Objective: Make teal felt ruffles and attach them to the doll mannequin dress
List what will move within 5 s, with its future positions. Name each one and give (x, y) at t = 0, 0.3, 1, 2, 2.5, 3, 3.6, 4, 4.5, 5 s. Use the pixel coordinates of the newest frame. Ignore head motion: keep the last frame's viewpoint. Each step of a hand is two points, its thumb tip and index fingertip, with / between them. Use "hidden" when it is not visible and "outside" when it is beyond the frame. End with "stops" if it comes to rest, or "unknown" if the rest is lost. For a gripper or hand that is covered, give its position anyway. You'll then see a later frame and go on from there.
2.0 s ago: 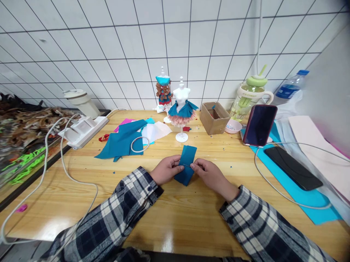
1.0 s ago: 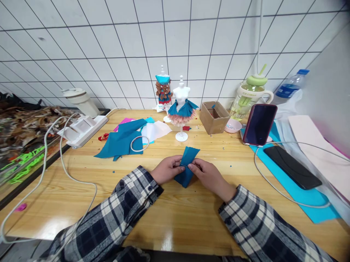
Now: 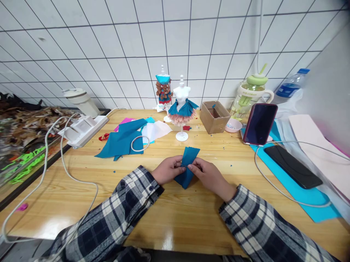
folded teal felt strip: (187, 168) (187, 169) (185, 174) (179, 159) (184, 168) (186, 158) (193, 157) (187, 161) (191, 164) (187, 166)
small teal felt square: hidden hidden (193, 146) (215, 140) stops
small black thread snips: (186, 167) (186, 167) hidden (222, 140) (197, 156) (202, 154) (209, 149) (199, 156) (208, 152) (201, 152)
left hand: (191, 170)/(194, 164) (190, 171)/(193, 164) (188, 167)/(190, 155) (182, 156)/(178, 146) (188, 161)/(185, 147) (180, 153)/(180, 143) (180, 154)/(194, 161) (185, 158)/(186, 149) (179, 151)/(185, 146) (189, 160)/(190, 154)
right hand: (189, 166)/(191, 170) (188, 165)/(190, 169) (195, 158)/(197, 163) (215, 143)/(216, 136) (190, 162)/(187, 158) (192, 159)/(194, 159) (198, 155)/(200, 154) (197, 156)/(192, 159) (197, 156)/(193, 150) (195, 156)/(192, 155)

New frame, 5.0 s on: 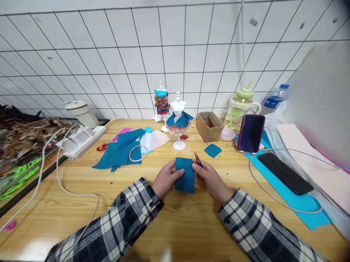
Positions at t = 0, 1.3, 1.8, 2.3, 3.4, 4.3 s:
folded teal felt strip: (185, 175) (190, 174) (190, 170) (189, 171) (186, 164) (184, 168)
small black thread snips: (198, 161) (202, 169) (206, 159) (203, 161) (201, 162) (197, 165)
left hand: (186, 170)/(187, 163) (188, 172)/(187, 172) (185, 169)/(184, 167) (186, 171)/(185, 169) stops
right hand: (192, 165)/(189, 164) (200, 171)/(191, 160) (201, 157)/(195, 158) (191, 167)/(193, 167) (193, 166)/(194, 166) (190, 171)/(191, 171)

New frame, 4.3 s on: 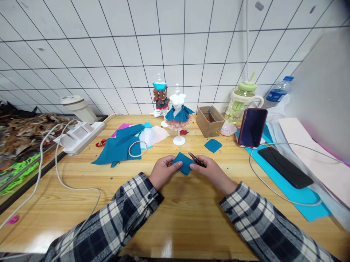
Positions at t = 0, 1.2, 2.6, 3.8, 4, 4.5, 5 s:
folded teal felt strip: (184, 163) (176, 156) (177, 158) (178, 156) (180, 156) (180, 158) (181, 159)
small black thread snips: (197, 160) (183, 172) (185, 170) stops
left hand: (185, 163)/(184, 165) (178, 158)/(177, 158) (180, 159)/(179, 161) (181, 160)/(180, 160) (181, 161)/(181, 161) stops
right hand: (190, 166)/(191, 166) (179, 175)/(181, 177) (181, 172)/(181, 174) (189, 166)/(189, 175) (188, 165)/(189, 176) (187, 167)/(188, 177) (187, 168)/(189, 177)

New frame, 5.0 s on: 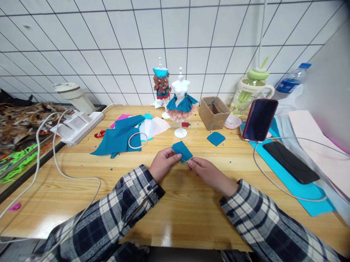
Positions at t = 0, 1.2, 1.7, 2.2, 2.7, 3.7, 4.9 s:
small black thread snips: (188, 162) (189, 169) (189, 170) (189, 169) (188, 162) stops

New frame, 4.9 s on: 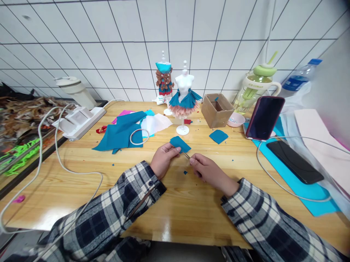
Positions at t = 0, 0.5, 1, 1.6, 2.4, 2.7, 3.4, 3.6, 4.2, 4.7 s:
folded teal felt strip: (180, 144) (186, 146) (188, 147) (179, 143) (183, 147) (183, 147) (181, 144) (181, 145) (183, 147) (184, 148)
small black thread snips: (189, 158) (204, 153) (202, 154) (190, 168) (191, 169) (191, 169) (191, 168) (190, 160) stops
left hand: (182, 149)/(184, 147) (189, 153)/(188, 153) (189, 154)/(189, 153) (182, 148)/(182, 147) (185, 151)/(186, 151) (185, 151)/(187, 151) (182, 149)/(182, 148) (181, 149)/(182, 148) (185, 153)/(186, 150) (185, 153)/(187, 150)
right hand: (190, 159)/(194, 167) (191, 157)/(193, 158) (191, 159)/(195, 161) (189, 158)/(187, 167) (187, 159)/(187, 165) (186, 159)/(186, 165) (188, 160)/(187, 169) (192, 156)/(188, 167) (190, 157)/(190, 167) (190, 157)/(192, 166)

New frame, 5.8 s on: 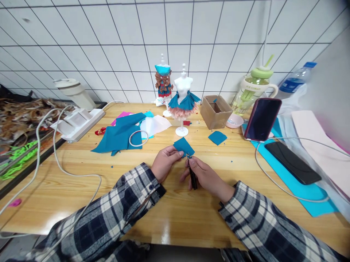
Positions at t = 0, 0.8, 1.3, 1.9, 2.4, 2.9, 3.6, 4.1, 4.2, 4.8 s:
small black thread snips: (191, 172) (192, 171) (191, 170) (191, 171) (190, 171) (191, 171) (191, 159) stops
right hand: (189, 158)/(187, 168) (188, 158)/(188, 166) (187, 160)/(188, 169) (186, 160)/(187, 169) (186, 161)/(188, 170) (186, 160)/(188, 170) (195, 155)/(193, 167) stops

